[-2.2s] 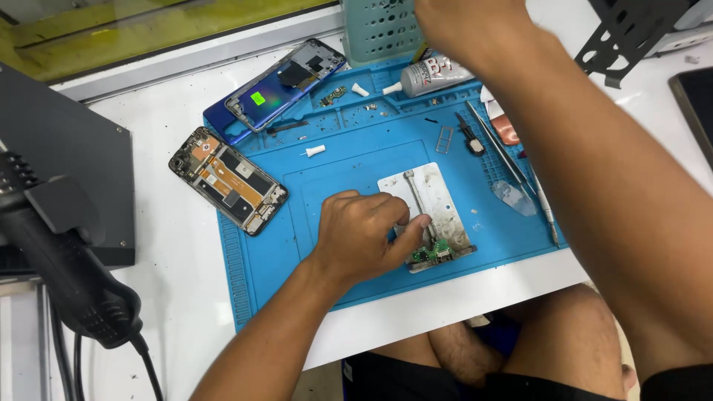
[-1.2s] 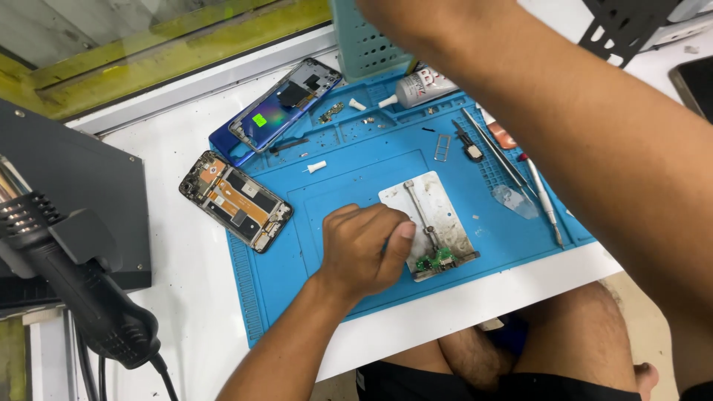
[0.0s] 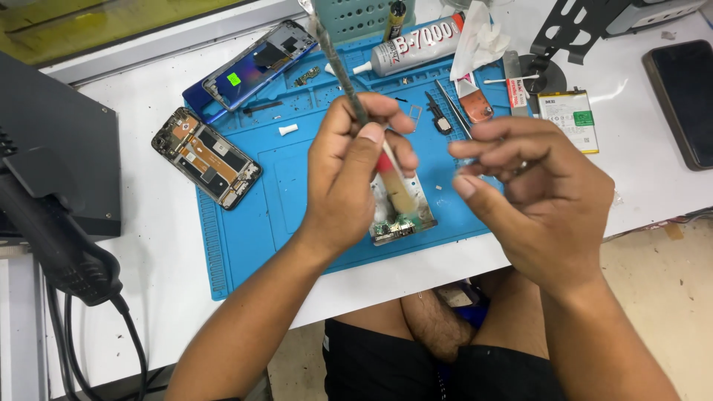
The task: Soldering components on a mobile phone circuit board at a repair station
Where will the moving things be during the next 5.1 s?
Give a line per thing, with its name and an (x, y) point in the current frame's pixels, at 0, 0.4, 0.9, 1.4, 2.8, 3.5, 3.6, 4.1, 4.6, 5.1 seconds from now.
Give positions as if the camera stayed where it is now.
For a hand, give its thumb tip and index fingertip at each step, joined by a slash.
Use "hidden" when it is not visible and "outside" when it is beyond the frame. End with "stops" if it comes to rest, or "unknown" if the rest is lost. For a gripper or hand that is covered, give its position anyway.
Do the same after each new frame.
flux syringe with metal rod plunger: (369, 130) (367, 143) (386, 140) (381, 144) (358, 147) (353, 149) (354, 149) (352, 151) stops
left hand: (378, 130)/(395, 113) (345, 116)/(388, 127) (364, 92)/(402, 104) (355, 94)/(391, 118) (326, 105)/(360, 132) (325, 109)/(352, 135) (326, 109)/(354, 136) (316, 110)/(352, 139) (315, 114)/(351, 141) (316, 116)/(351, 141)
right hand: (458, 178)/(485, 165) (472, 198)/(486, 201) (470, 199)/(480, 203) stops

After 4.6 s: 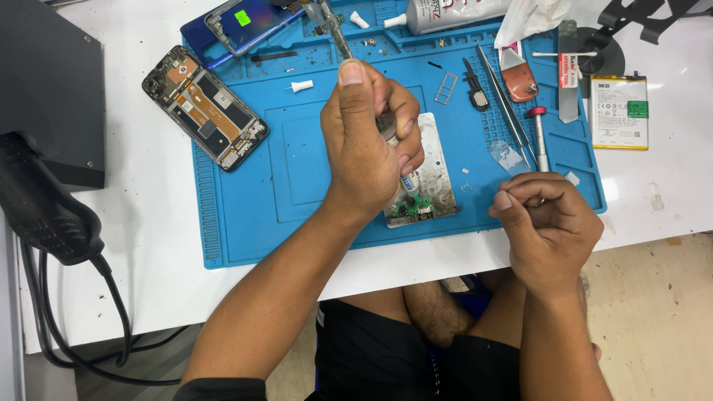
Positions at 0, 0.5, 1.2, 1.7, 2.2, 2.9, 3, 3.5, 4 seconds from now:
flux syringe with metal rod plunger: (385, 123) (385, 127) (388, 127) (389, 127) (392, 130) (395, 133) stops
left hand: (347, 69)/(384, 109) (348, 72)/(384, 108) (352, 76)/(385, 112) (354, 77)/(387, 116) (358, 82)/(389, 120) (365, 85)/(393, 124) stops

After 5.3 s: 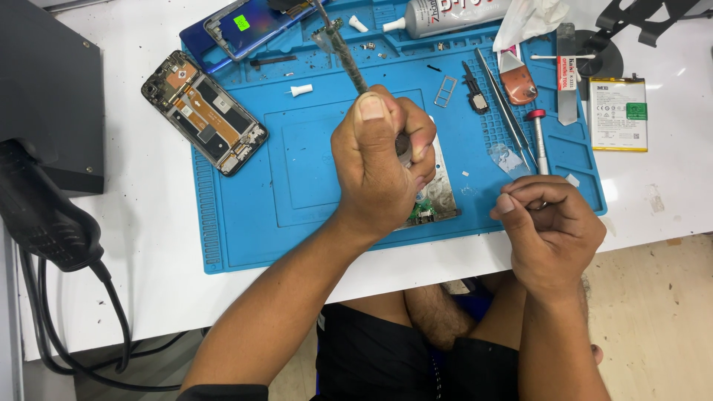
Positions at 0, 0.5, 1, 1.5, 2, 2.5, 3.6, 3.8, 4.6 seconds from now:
flux syringe with metal rod plunger: (401, 144) (403, 145) (401, 143) (401, 143) (392, 145) (376, 125) (361, 120) (371, 127) (373, 131)
left hand: (373, 100)/(399, 135) (377, 102)/(402, 134) (374, 98)/(399, 135) (373, 97)/(398, 134) (352, 94)/(393, 133) (331, 72)/(382, 87) (302, 59)/(348, 79) (319, 64)/(360, 95) (327, 72)/(363, 105)

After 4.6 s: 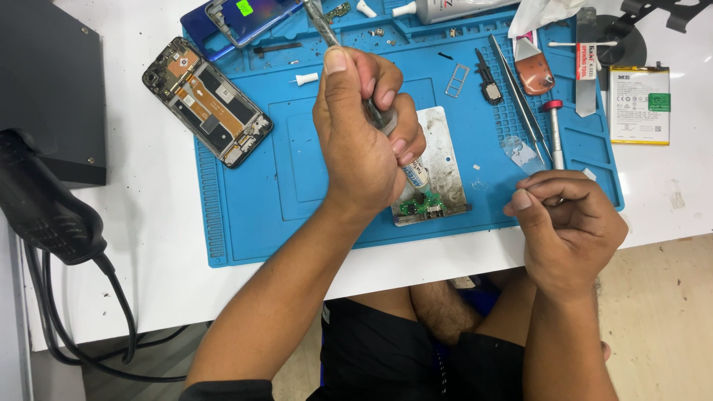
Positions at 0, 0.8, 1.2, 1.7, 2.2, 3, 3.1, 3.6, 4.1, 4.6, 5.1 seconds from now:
flux syringe with metal rod plunger: (382, 120) (388, 124) (392, 126) (395, 130) stops
left hand: (334, 56)/(371, 92) (341, 61)/(377, 98) (348, 63)/(384, 100) (356, 62)/(388, 104) (356, 66)/(390, 104) (355, 61)/(390, 102) (354, 63)/(389, 102) (350, 63)/(388, 102) (350, 66)/(386, 106) (351, 68)/(389, 107) (360, 61)/(392, 103)

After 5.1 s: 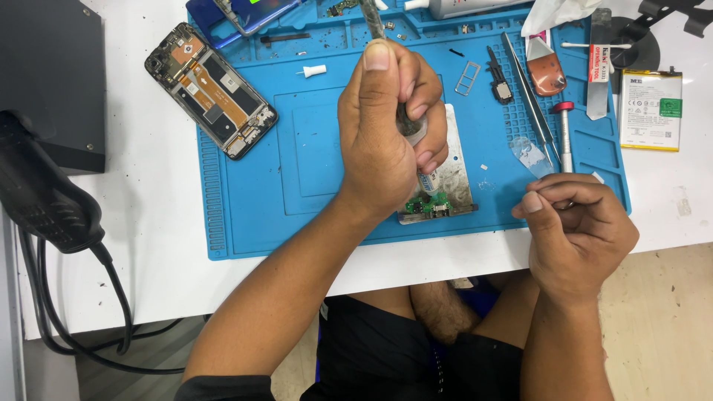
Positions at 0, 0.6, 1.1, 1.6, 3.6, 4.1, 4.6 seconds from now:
left hand: (381, 51)/(410, 96) (381, 52)/(412, 100) (383, 57)/(413, 104) (383, 53)/(414, 100) outside unknown
right hand: (528, 192)/(543, 197) (529, 195)/(544, 199) (529, 196)/(546, 201) (530, 195)/(546, 199) (527, 197)/(534, 199) (527, 195)/(535, 198) (587, 208)/(597, 216)

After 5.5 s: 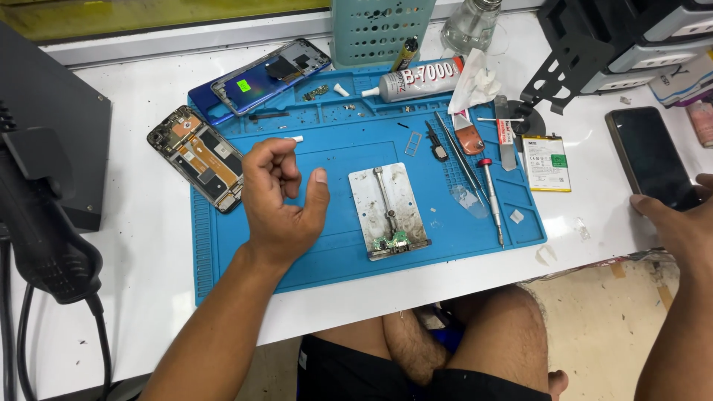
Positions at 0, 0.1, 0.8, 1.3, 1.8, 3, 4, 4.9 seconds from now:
black smartphone: (652, 159) (657, 159) (656, 159) (656, 159) (651, 162) (608, 139) hidden hidden
left hand: (322, 172)/(293, 144) (321, 173)/(293, 145) (320, 178)/(294, 151) (332, 184)/(310, 155) (347, 194)/(327, 164) (361, 205)/(351, 179) (381, 253)/(377, 243) (379, 255)/(374, 246)

